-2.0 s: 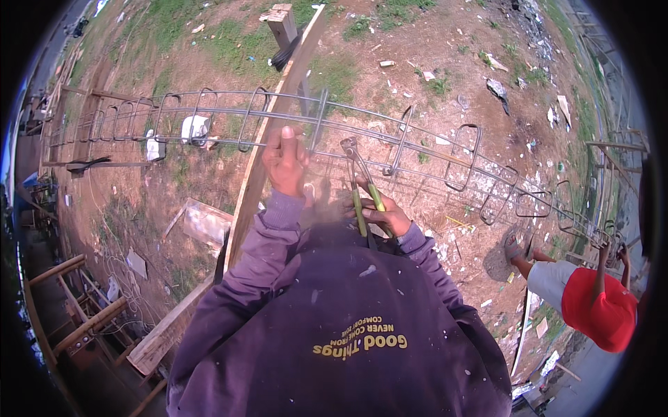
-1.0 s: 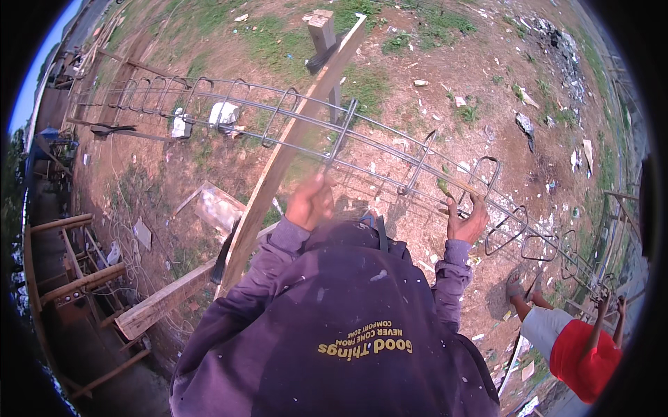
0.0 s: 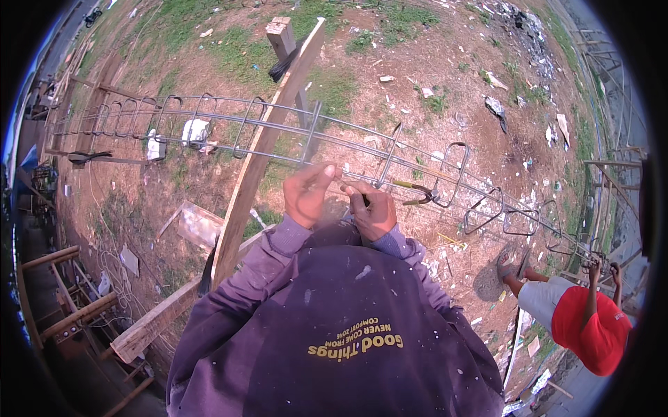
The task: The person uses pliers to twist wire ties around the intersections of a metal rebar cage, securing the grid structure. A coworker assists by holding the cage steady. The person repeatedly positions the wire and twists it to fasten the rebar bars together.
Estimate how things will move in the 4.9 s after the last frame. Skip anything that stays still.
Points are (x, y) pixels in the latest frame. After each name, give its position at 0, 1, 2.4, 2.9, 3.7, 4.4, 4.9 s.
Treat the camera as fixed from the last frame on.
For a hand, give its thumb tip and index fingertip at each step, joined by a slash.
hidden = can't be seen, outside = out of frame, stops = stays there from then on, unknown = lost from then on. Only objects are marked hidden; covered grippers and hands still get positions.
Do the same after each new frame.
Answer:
thin wire tie: (340, 181) hidden (371, 191) (345, 190) (216, 138) (239, 153) (243, 157)
left hand: (332, 171)/(331, 162) outside (365, 142)/(373, 149) (353, 172)/(352, 181) (217, 129)/(220, 131) (241, 149)/(243, 148) (243, 149)/(241, 146)
right hand: (350, 191)/(347, 188) (381, 192)/(374, 194) (366, 205)/(355, 201) (345, 218)/(344, 219) (245, 186)/(248, 186) (236, 175)/(238, 173) (243, 182)/(244, 176)

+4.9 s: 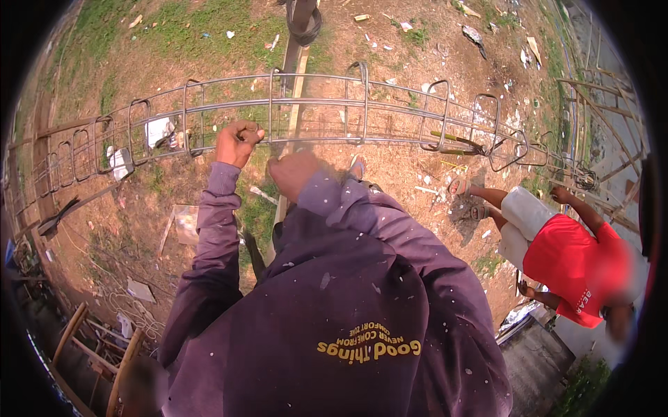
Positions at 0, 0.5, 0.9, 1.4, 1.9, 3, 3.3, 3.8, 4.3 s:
thin wire tie: (265, 144) (267, 143) (274, 143) (274, 148) (286, 131) (274, 138) stops
left hand: (259, 134)/(254, 130) (267, 135)/(263, 131) (282, 140)/(270, 134) (281, 139)/(272, 131) (279, 138)/(268, 132) (275, 141)/(262, 141) (270, 138)/(260, 139) (274, 138)/(260, 139) (276, 138)/(263, 141)
right hand: (280, 175)/(277, 167) (276, 175)/(266, 164) (278, 174)/(274, 169) (281, 169)/(274, 162) (290, 112)/(296, 106) (289, 149)/(283, 125) (279, 142)/(276, 125) (282, 159)/(286, 141) (284, 171)/(284, 146)

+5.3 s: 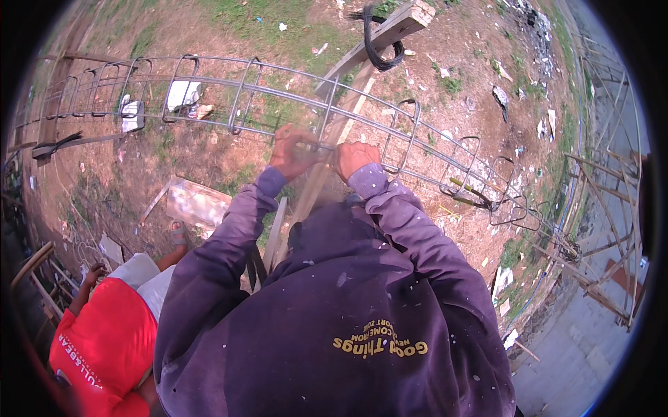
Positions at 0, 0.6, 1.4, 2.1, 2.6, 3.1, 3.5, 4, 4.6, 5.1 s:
green-handled pliers: (475, 197) (471, 193) (554, 221) (408, 158) (413, 143) (399, 138) (409, 170) (410, 172) (404, 138) (399, 151)
thin wire tie: (324, 148) (314, 147) (316, 146) (335, 147) (337, 145) (337, 145) (333, 149) stops
left hand: (321, 157)/(314, 141) (309, 159)/(311, 137) (313, 156)/(308, 151) (329, 152)/(330, 151) (335, 152)/(332, 147) stops
right hand: (335, 155)/(344, 161) (460, 172)/(474, 167) (576, 219)/(582, 206) (386, 169)/(362, 146) (383, 152)/(364, 144) (376, 142)/(366, 129) (360, 176)/(371, 175) (369, 166)/(387, 172) (404, 134)/(372, 122) (401, 156)/(377, 134)

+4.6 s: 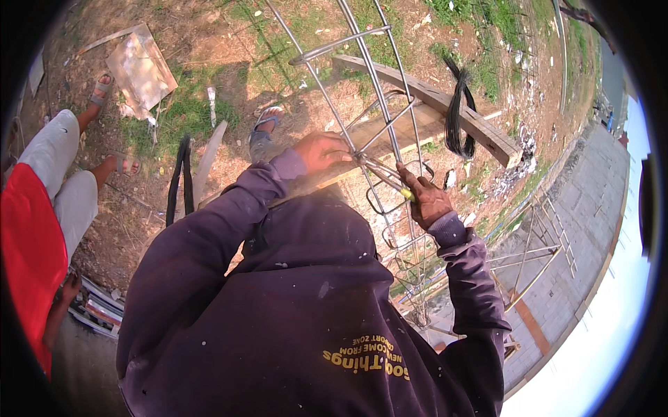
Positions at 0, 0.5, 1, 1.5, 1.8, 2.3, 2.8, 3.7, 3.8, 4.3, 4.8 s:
green-handled pliers: (390, 178) (379, 184) (381, 184) (370, 208) (382, 194) (376, 204) (370, 214) (356, 234) (353, 238) (353, 261) (345, 266)
long rebar cage: (399, 167) (399, 167) (399, 167) (399, 167) (399, 167) (399, 167) (399, 167) (399, 167) (399, 167) (391, 172) (399, 200)
left hand: (347, 160)/(347, 151) (349, 161)/(349, 151) (346, 158)/(348, 150) (343, 157)/(345, 149) (342, 159)/(347, 149) (346, 159)/(347, 150) (344, 158)/(345, 150) (325, 141)/(319, 136) (339, 139)/(335, 133) (354, 109)/(376, 103) (384, 179)/(373, 166)
right hand: (414, 196)/(402, 167) (400, 211)/(398, 181) (387, 203)/(399, 192) (364, 232)/(360, 230) (389, 226)/(407, 204) (381, 242)/(391, 220) (365, 239)/(363, 230) (347, 244)/(346, 234) (343, 249)/(346, 235) (341, 262)/(342, 253) (336, 267)/(335, 261)

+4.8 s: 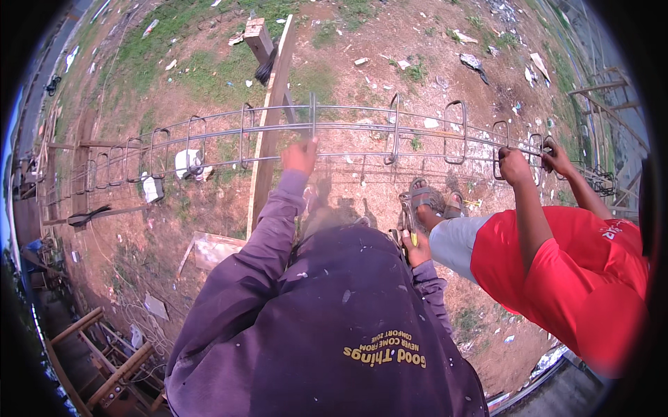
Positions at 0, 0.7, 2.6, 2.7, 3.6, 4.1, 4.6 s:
green-handled pliers: (407, 224) (404, 194) (464, 175) (460, 175) (438, 165) stops
long rebar cage: (360, 129) (394, 134) (382, 138) (373, 137) (354, 127) stops
left hand: (312, 139)/(307, 144) (376, 113)/(388, 89) (316, 161)/(315, 154) (310, 165)/(309, 158) (260, 75)/(257, 70) (251, 80)/(241, 82) (385, 201)/(378, 195)
right hand: (403, 233)/(400, 230) (397, 194)/(403, 186) (452, 169)/(455, 167) (449, 169)/(454, 167) (410, 188)/(415, 185) (403, 183)/(406, 181) (381, 141)/(366, 133)

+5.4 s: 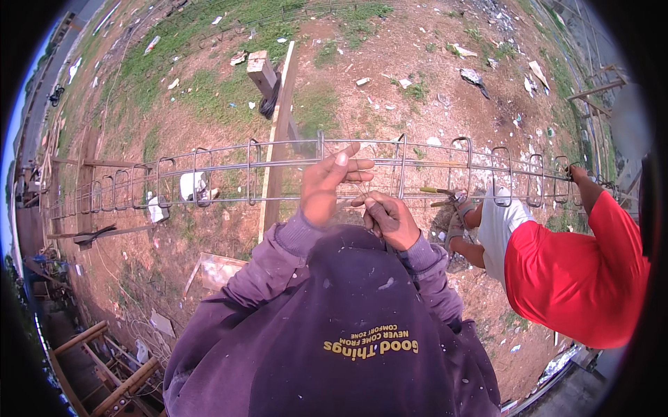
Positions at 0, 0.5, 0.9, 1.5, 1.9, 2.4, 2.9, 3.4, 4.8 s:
thin wire tie: (353, 195) (353, 192) (342, 189) (187, 84) (137, 100) (182, 14) (398, 60) (312, 124) (326, 142)
left hand: (343, 152)/(356, 148) (338, 153)/(350, 150) (332, 153)/(349, 154) (185, 98)/(204, 80) (140, 115)/(145, 82) (173, 39)/(200, 12) (390, 59)/(412, 58) (304, 144)/(312, 120) (319, 149)/(326, 137)
right hand: (369, 200)/(358, 210) (364, 204)/(354, 207) (343, 205)/(333, 207) (369, 233)/(363, 234) (439, 207)/(432, 227) (440, 204)/(422, 196) (423, 136)/(423, 116) (398, 154)/(398, 153) (363, 181)/(356, 171)

